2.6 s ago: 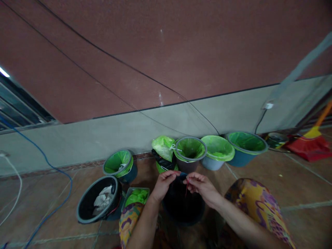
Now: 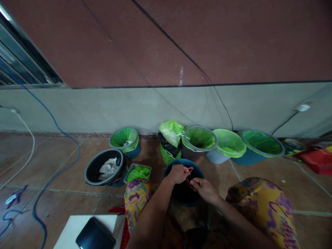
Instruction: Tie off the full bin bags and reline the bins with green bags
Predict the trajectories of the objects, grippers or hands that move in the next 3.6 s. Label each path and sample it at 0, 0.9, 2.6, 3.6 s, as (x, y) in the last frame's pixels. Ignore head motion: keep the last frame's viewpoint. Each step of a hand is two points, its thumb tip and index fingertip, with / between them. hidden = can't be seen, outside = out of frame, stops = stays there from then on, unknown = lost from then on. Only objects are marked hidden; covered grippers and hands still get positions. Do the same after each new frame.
right hand: (191, 180)/(192, 187) (191, 171)/(189, 174) (190, 174)/(185, 170) (193, 180)/(189, 180)

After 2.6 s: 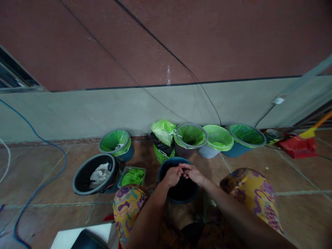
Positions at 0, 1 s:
right hand: (183, 171)/(178, 168) (186, 177)/(183, 178)

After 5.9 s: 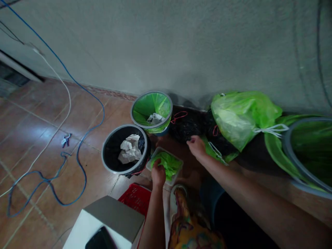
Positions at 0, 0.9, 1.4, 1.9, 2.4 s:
green bin liner: (167, 164) (178, 150) (172, 153) (196, 132) outside
bunch of spare green bags: (167, 165) (162, 167) (159, 169) (159, 166) (159, 163)
left hand: (161, 164)/(161, 156) (158, 174)/(152, 162) (190, 183)/(191, 172) unknown

